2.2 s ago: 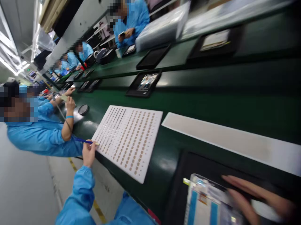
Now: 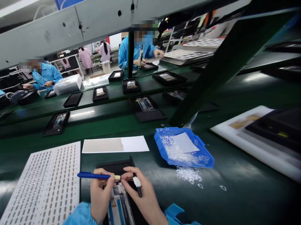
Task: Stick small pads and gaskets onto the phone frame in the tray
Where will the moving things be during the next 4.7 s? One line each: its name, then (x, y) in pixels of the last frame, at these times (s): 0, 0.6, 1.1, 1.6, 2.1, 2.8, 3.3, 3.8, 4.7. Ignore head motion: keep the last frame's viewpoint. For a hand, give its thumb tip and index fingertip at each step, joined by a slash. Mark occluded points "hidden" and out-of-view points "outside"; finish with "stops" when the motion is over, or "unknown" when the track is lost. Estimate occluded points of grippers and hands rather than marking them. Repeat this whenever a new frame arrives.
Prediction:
blue pen-shaped pick-up tool: (98, 176) (99, 182) (102, 173) (100, 174) (101, 171) (105, 177) (113, 184) (106, 187) (123, 155)
black tweezers with white tape: (136, 181) (137, 178) (137, 175) (187, 148) (130, 178) (131, 180) (131, 180) (131, 181) (145, 155)
left hand: (112, 175)/(107, 176) (115, 177)/(107, 179) (113, 172)/(106, 172) (114, 174)/(106, 173) (110, 174)/(108, 173) (114, 179)/(112, 178) (119, 182)/(116, 181) (103, 182)/(109, 184) (112, 154)/(121, 146)
right hand: (124, 178)/(124, 171) (126, 178)/(125, 171) (125, 177)/(128, 170) (182, 150)/(177, 145) (127, 175)/(120, 173) (128, 179)/(121, 173) (129, 180)/(121, 174) (126, 179)/(120, 174) (137, 152)/(137, 150)

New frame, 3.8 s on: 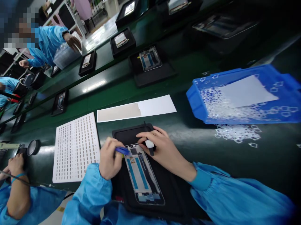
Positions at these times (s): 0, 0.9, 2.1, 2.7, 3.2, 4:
blue pen-shaped pick-up tool: (122, 151) (140, 120) (140, 125) (137, 124) (132, 138) (137, 142)
black tweezers with white tape: (149, 143) (169, 117) (155, 107) (165, 109) (156, 146) (155, 147)
long white strip of adhesive pads: (136, 109) (132, 111) (130, 117) (129, 118) (134, 116) (134, 116)
left hand: (119, 147)/(125, 147) (126, 120)/(136, 111) (128, 123)/(137, 118) (126, 124)/(134, 117) (133, 144)/(131, 146) (134, 148)/(132, 149)
right hand: (144, 142)/(137, 139) (157, 114)/(157, 112) (145, 108)/(148, 111) (151, 107)/(156, 111) (140, 143)/(147, 150) (141, 144)/(147, 151)

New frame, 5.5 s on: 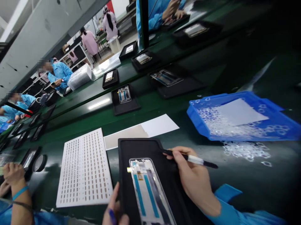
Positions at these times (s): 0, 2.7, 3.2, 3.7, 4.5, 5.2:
blue pen-shaped pick-up tool: (112, 216) (38, 213) (52, 204) (65, 190) (111, 163) (111, 162)
black tweezers with white tape: (192, 159) hidden hidden (141, 168) (155, 162) (221, 138)
black tray: (150, 184) hidden hidden (140, 97) stops
phone frame with blue strips: (150, 195) hidden hidden (136, 94) stops
left hand: (129, 219)/(113, 181) (48, 197)/(56, 201) (61, 200)/(58, 201) (74, 185)/(73, 185) (126, 161)/(120, 160) (126, 162)/(119, 160)

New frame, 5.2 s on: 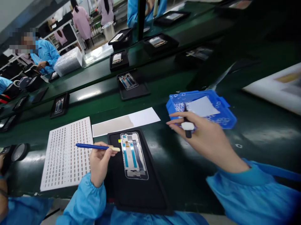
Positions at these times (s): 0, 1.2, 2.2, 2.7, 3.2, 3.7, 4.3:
blue pen-shaped pick-up tool: (97, 147) (114, 142) (120, 142) (106, 139) (132, 161) (130, 163) (128, 160)
black tweezers with white tape: (187, 125) (174, 136) (143, 147) (142, 147) (190, 151) (239, 155) (238, 159)
left hand: (111, 147)/(105, 146) (124, 145)/(123, 143) (128, 145)/(127, 144) (118, 139)/(115, 140) (122, 152)/(128, 147) (121, 151)/(127, 145) (121, 145)/(126, 140)
right hand: (173, 124)/(170, 116) (173, 140)/(162, 131) (145, 147)/(132, 139) (144, 145)/(132, 139) (181, 149)/(175, 140) (227, 145)/(213, 142) (213, 146)/(221, 146)

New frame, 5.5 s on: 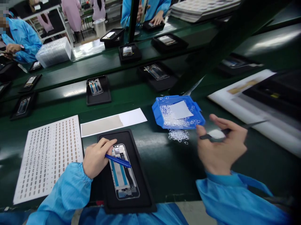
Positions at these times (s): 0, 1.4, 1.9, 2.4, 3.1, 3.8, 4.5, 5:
blue pen-shaped pick-up tool: (117, 160) (167, 118) (174, 100) (123, 129) (126, 138) (112, 129) (117, 141) (118, 142)
black tweezers with white tape: (221, 133) (250, 153) (225, 148) (205, 145) (137, 117) (147, 129) (134, 144) (134, 144)
left hand: (111, 147)/(116, 140) (176, 122)/(176, 123) (172, 109)/(174, 108) (123, 129)/(123, 125) (124, 136)/(123, 126) (112, 131)/(113, 126) (115, 145)/(113, 148) (115, 146)/(114, 147)
right hand: (197, 126)/(211, 118) (206, 135)/(236, 129) unknown

